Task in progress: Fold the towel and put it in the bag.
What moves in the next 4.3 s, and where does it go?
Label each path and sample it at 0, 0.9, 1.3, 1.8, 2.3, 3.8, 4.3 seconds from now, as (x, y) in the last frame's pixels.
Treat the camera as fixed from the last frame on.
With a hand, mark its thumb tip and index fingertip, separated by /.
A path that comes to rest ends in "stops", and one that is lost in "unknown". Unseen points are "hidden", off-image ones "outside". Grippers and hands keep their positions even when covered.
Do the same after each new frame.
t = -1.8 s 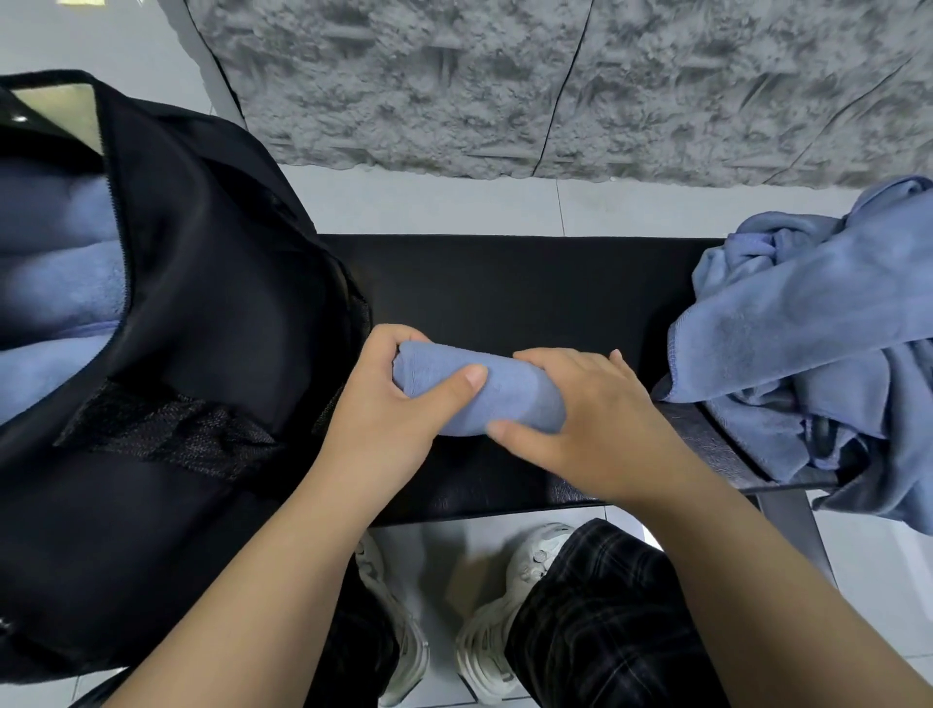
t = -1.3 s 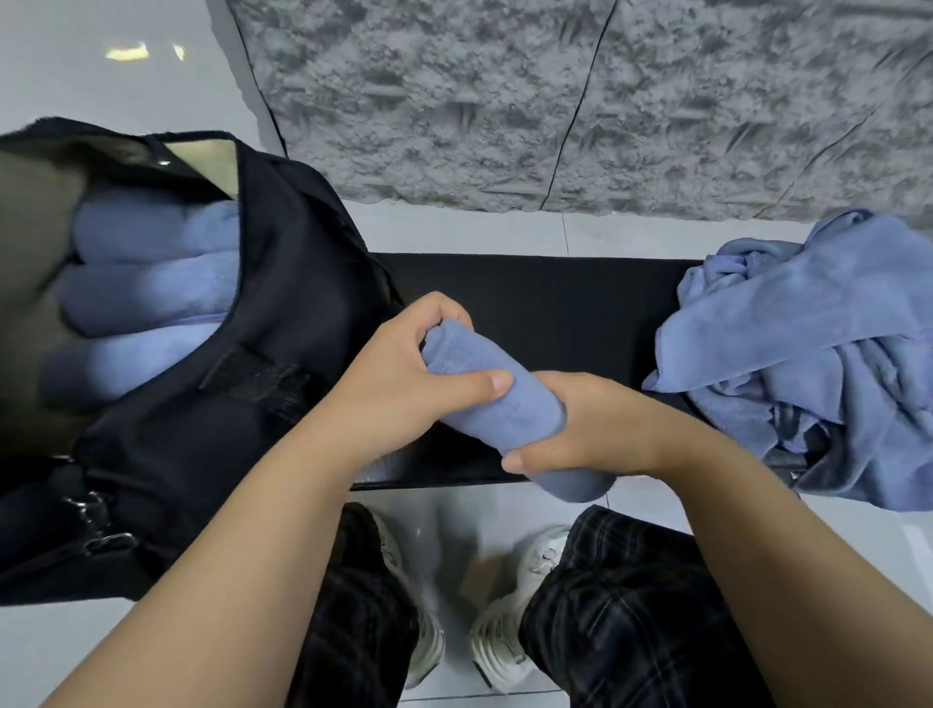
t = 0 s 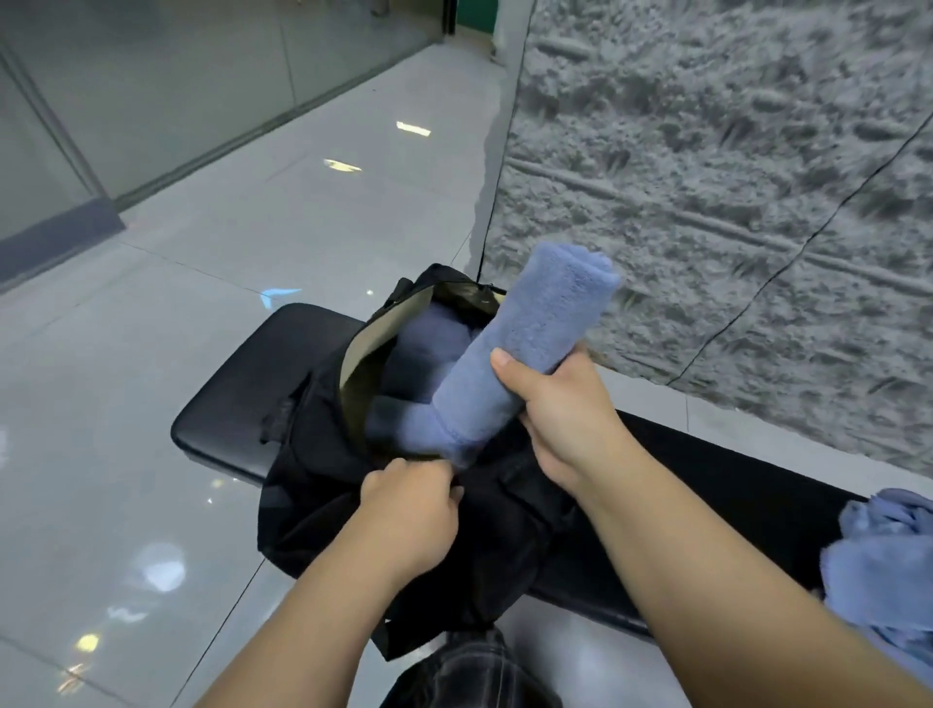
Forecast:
rolled blue towel: (522, 350) (440, 471) (446, 461) (448, 463) (438, 462) (460, 464) (420, 458)
left hand: (457, 470)/(452, 471) (408, 464)/(423, 460) (405, 465)/(422, 426) (414, 452)/(422, 420) (403, 448)/(413, 431) (443, 481)/(474, 451) (629, 522)/(644, 493)
right hand: (489, 354)/(513, 327) (451, 486)/(443, 467) (445, 470)/(456, 440) (470, 477)/(463, 442) (467, 468)/(455, 449) (537, 530)/(498, 486) (723, 551)/(696, 504)

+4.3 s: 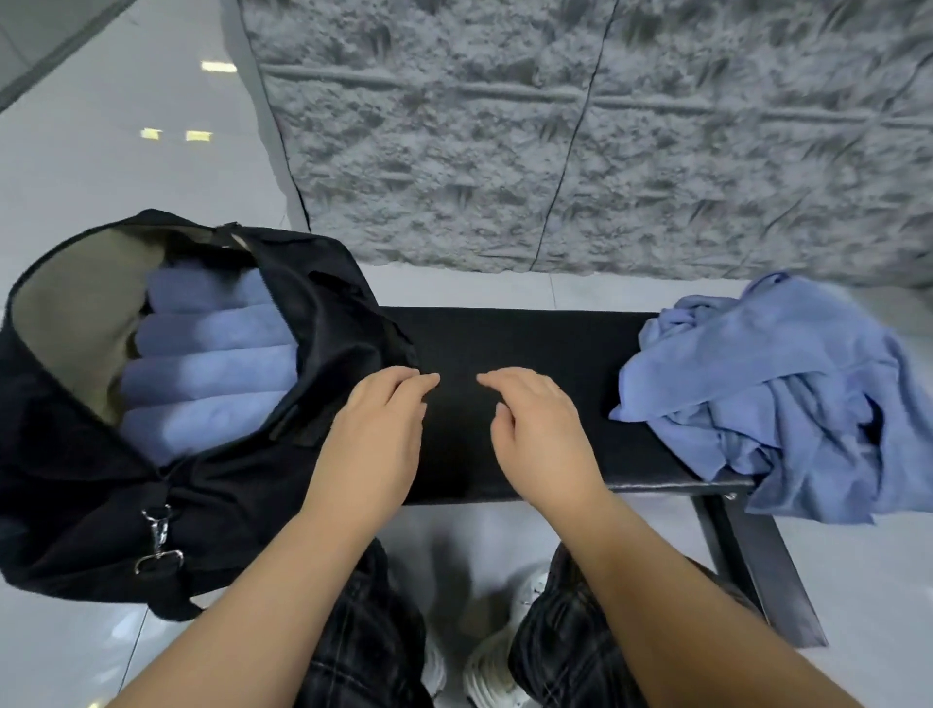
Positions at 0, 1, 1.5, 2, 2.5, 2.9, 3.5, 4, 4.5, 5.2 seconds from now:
blue Yoga Fitness towel: (758, 350) (758, 350) (745, 351) (714, 316) (614, 297) (560, 254) (605, 304) (565, 282) (587, 205) (533, 289)
left hand: (413, 412)/(426, 380) (475, 466)/(481, 436) (507, 476)/(521, 435) (781, 434)/(798, 350) unknown
right hand: (506, 407)/(479, 374) (643, 398)/(636, 422) (738, 397)/(740, 408) outside unknown

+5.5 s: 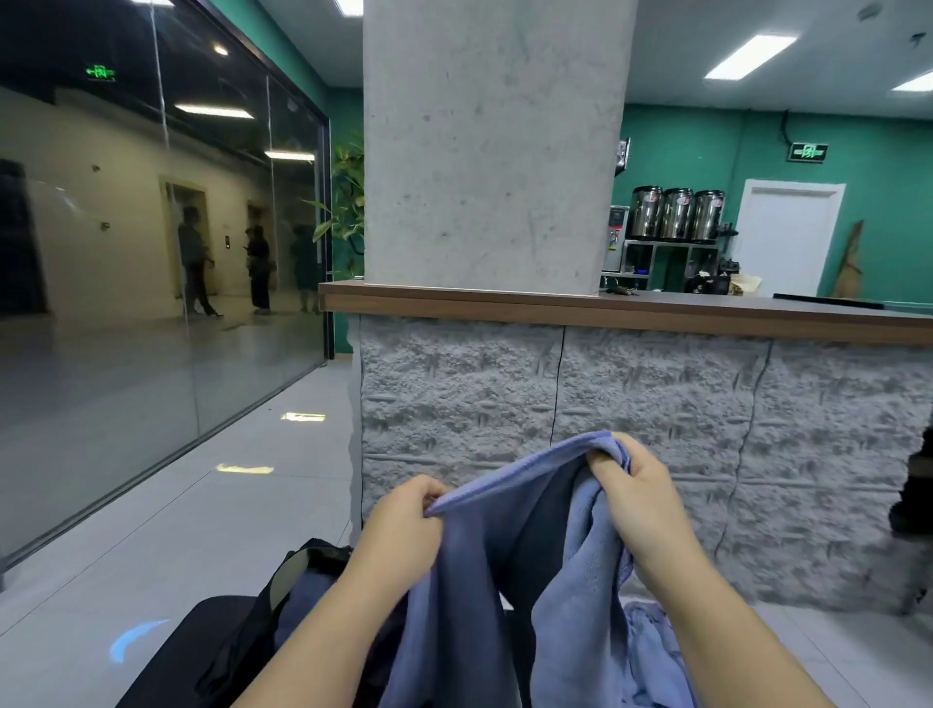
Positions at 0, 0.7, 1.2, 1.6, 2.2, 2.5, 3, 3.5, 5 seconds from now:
blue Yoga Fitness towel: (510, 577) (517, 644) (536, 638) (503, 659) (522, 674) (514, 676) (507, 681) (517, 671) (535, 606)
left hand: (427, 512)/(453, 509) (481, 487)/(494, 500) (473, 514)/(485, 506) (509, 565)/(538, 537) (518, 529)/(532, 534) (519, 529)/(524, 537) (518, 527)/(521, 535) (522, 556)/(502, 574) (390, 494)/(376, 503)
right hand: (591, 455)/(573, 458) (494, 541)/(502, 471) (560, 517)/(546, 509) (552, 533)/(540, 531) (524, 521)/(515, 530) (529, 531)/(517, 534) (523, 539)/(513, 541) (555, 510)/(553, 513) (700, 514)/(694, 519)

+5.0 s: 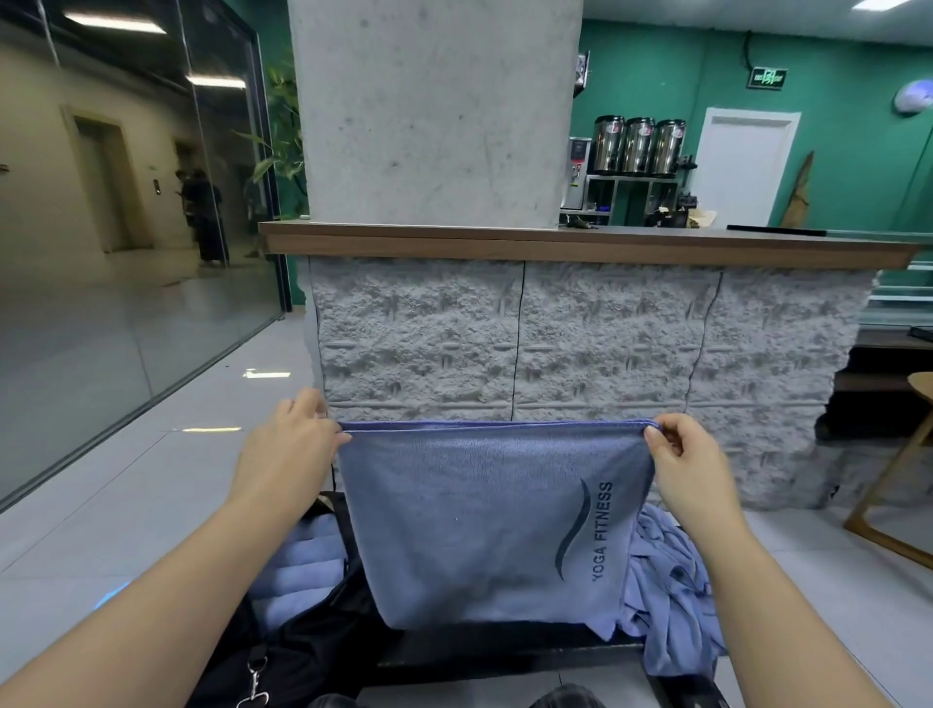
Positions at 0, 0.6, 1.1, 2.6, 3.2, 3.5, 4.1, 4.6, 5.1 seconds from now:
blue Yoga Fitness towel: (493, 523) (493, 541) (493, 550) (475, 612) (488, 569) (457, 581) (456, 620) (464, 588) (462, 579)
left hand: (343, 430)/(330, 440) (355, 430)/(333, 441) (359, 441)/(380, 447) (493, 467)/(470, 464) (449, 484)/(463, 476) (432, 493)/(433, 492) (434, 550)/(418, 547) (418, 535)/(422, 520) (422, 503)/(422, 503)
right hand: (647, 427)/(642, 432) (662, 430)/(657, 434) (654, 458)/(673, 475) (462, 500)/(464, 491) (554, 462)/(552, 468) (539, 484)/(537, 490) (524, 539)/(523, 548) (518, 527)/(517, 528) (503, 505)/(502, 504)

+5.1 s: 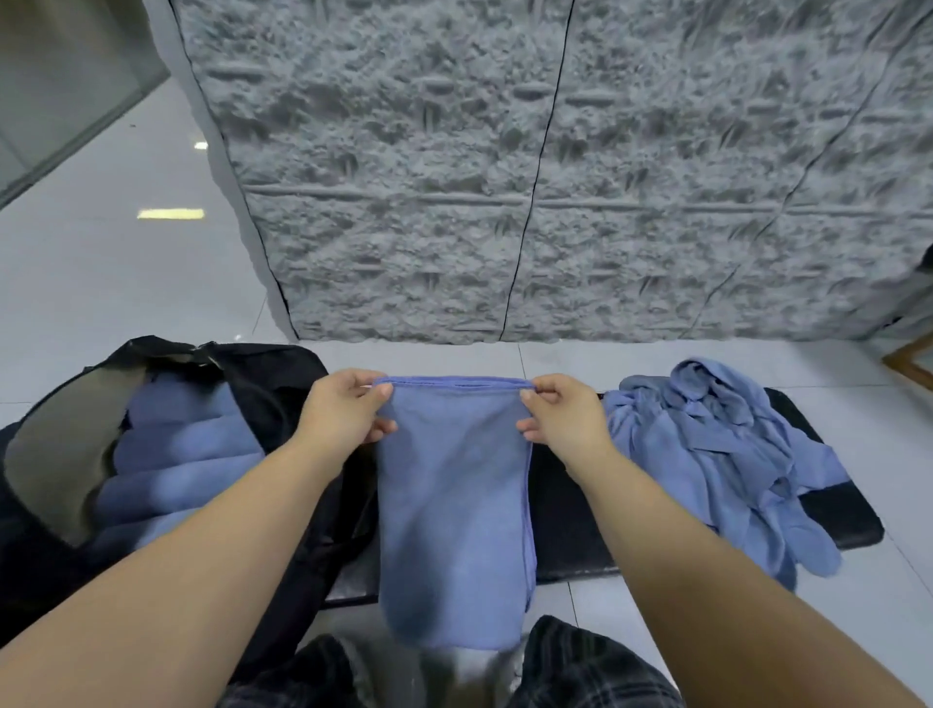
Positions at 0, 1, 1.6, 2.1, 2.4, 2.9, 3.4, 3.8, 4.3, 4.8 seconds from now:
blue Yoga Fitness towel: (455, 508) (453, 491) (458, 490) stops
left hand: (387, 384)/(387, 384) (426, 504)/(425, 464) (403, 583)/(424, 547) (403, 571)/(403, 540) (409, 580)/(417, 538) (442, 580)/(417, 542) (431, 561)/(464, 521) (450, 531)/(466, 519) stops
right hand: (526, 390)/(526, 390) (498, 518)/(506, 534) (530, 548)/(529, 554) (519, 534)/(534, 533) (507, 546)/(514, 548) (522, 549)/(540, 547) (505, 488)/(523, 501) (508, 462)/(521, 478) (503, 423)/(500, 410) (499, 432)/(495, 406)

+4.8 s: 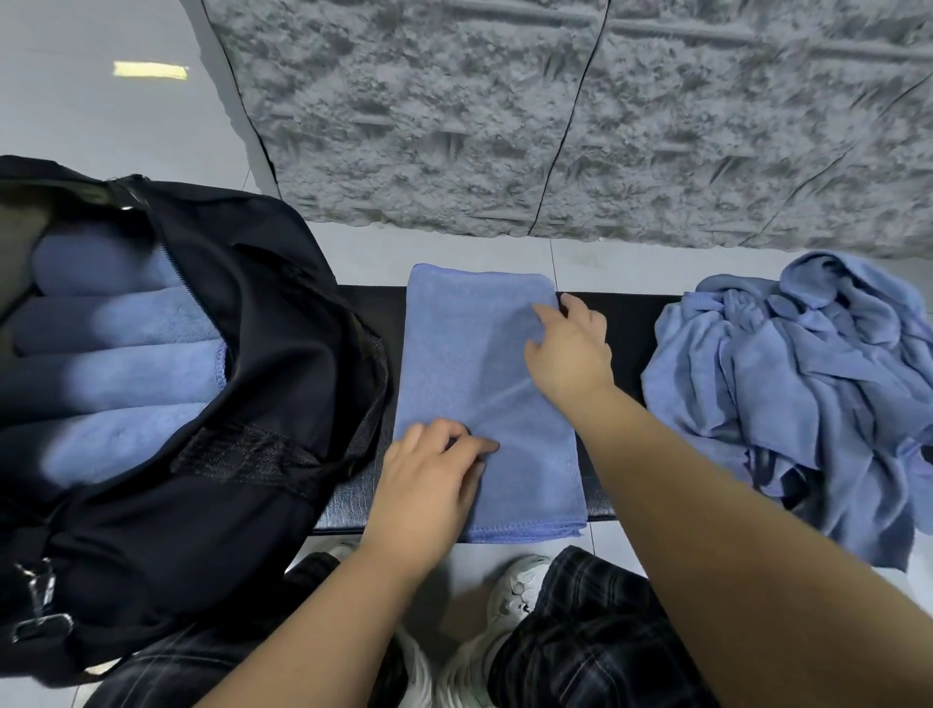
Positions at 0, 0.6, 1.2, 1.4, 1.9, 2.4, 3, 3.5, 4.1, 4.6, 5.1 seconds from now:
blue Yoga Fitness towel: (485, 400) (486, 403) (485, 394) (484, 392) (485, 391) (482, 383) (480, 396) (479, 391) (485, 385) (491, 423) (488, 414)
left hand: (482, 460)/(489, 443) (430, 544)/(442, 525) (416, 462)/(424, 462) (399, 490)/(426, 477) (431, 525)/(455, 491) (439, 471)/(439, 465) (440, 462)/(430, 460) (447, 509)/(473, 465) (444, 487)/(465, 448) (482, 474)/(477, 467) (488, 502)/(493, 471)
right hand: (543, 336)/(538, 303) (504, 553)/(507, 500) (564, 478)/(548, 466) (566, 476)/(552, 462) (532, 481)/(517, 465) (524, 481)/(527, 454) (555, 461)/(540, 466) (549, 458)/(520, 446) (533, 464)/(513, 447) (554, 470)/(544, 487) (548, 435)/(540, 441)

